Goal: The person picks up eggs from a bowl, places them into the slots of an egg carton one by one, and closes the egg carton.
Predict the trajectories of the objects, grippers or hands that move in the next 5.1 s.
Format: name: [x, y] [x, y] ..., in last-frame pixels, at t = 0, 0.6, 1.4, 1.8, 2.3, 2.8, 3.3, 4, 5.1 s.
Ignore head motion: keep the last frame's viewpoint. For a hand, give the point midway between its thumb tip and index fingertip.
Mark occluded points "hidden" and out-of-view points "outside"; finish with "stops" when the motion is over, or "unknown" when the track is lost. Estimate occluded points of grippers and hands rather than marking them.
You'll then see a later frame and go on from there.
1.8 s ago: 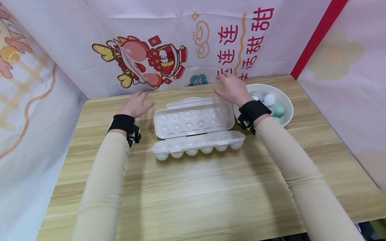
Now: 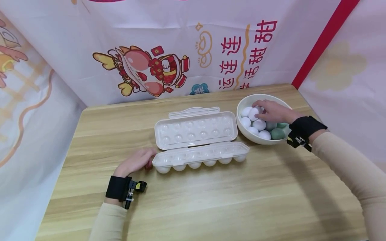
white plastic egg carton: [199, 143] [199, 144] [198, 145] [200, 148] [201, 153] [201, 153] [202, 154] [202, 153] [199, 151]
white egg: [254, 114] [254, 114] [253, 114] [253, 114] [254, 114] [253, 114] [254, 114] [257, 119] [252, 139]
left hand: [154, 154] [157, 155] [156, 160] [158, 161] [162, 166] [162, 168] [161, 167] stops
right hand: [250, 112] [250, 113] [250, 113] [250, 113] [250, 112] [250, 113] [250, 114] [253, 118] [249, 142]

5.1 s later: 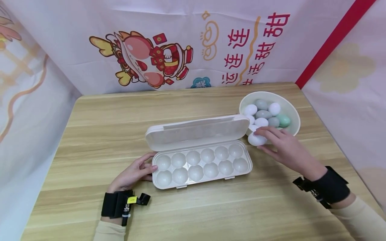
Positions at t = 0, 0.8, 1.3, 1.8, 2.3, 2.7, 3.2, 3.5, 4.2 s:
white plastic egg carton: [200, 149] [197, 146] [197, 143] [198, 142] [197, 140] [196, 140] stops
white egg: [257, 139] [210, 153] [187, 157] [173, 159] [164, 157] [164, 158] [160, 161] [161, 162] [164, 164]
right hand: [253, 141] [207, 156] [183, 160] [169, 161] [160, 159] [160, 158] [156, 160] [154, 162] [171, 155]

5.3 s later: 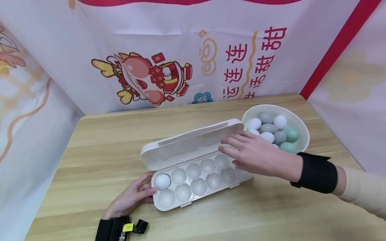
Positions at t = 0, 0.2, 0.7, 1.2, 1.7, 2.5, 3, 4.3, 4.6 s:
white egg: [267, 137] [267, 137] [267, 137] [267, 137] [268, 139] [267, 137] [268, 136] [238, 160] [225, 165]
right hand: [224, 156] [235, 152] [254, 140] [261, 139] [262, 142] [261, 140] [263, 140] [237, 158] [228, 164]

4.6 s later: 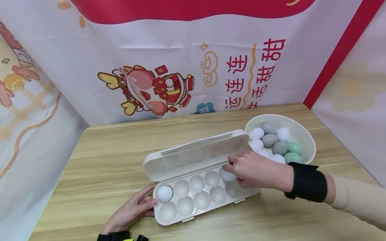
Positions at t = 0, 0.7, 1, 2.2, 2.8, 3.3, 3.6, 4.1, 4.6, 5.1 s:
white egg: [228, 174] [198, 186] [191, 188] [180, 190] [181, 189] stops
right hand: [230, 173] [199, 183] [193, 184] [179, 185] [178, 184] [189, 180] [192, 177] [209, 169] [221, 164] [235, 159]

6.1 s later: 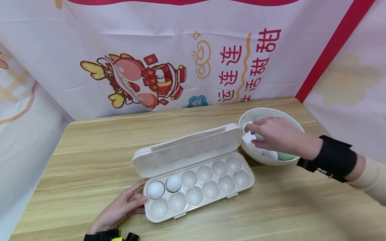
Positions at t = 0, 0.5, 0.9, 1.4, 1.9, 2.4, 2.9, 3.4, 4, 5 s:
gray egg: [272, 142] [272, 142] [272, 142] [272, 142] [269, 141] [268, 141] [269, 140] [268, 139] [264, 141] [245, 149]
right hand: [245, 139] [254, 132] [258, 132] [263, 141] [264, 145] [264, 145] [265, 144] [264, 144] [261, 147] [242, 153]

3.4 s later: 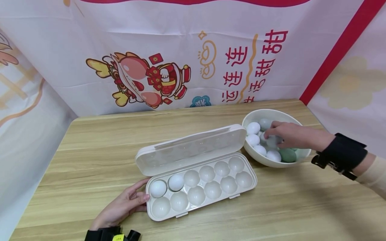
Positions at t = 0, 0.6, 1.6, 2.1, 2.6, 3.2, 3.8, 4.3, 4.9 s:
gray egg: [273, 141] [269, 143] [250, 150] [237, 157] [220, 167] [197, 177] [189, 180] [189, 180] [191, 178]
right hand: [268, 146] [265, 149] [246, 155] [233, 159] [218, 165] [197, 174] [187, 178] [188, 178] [194, 175]

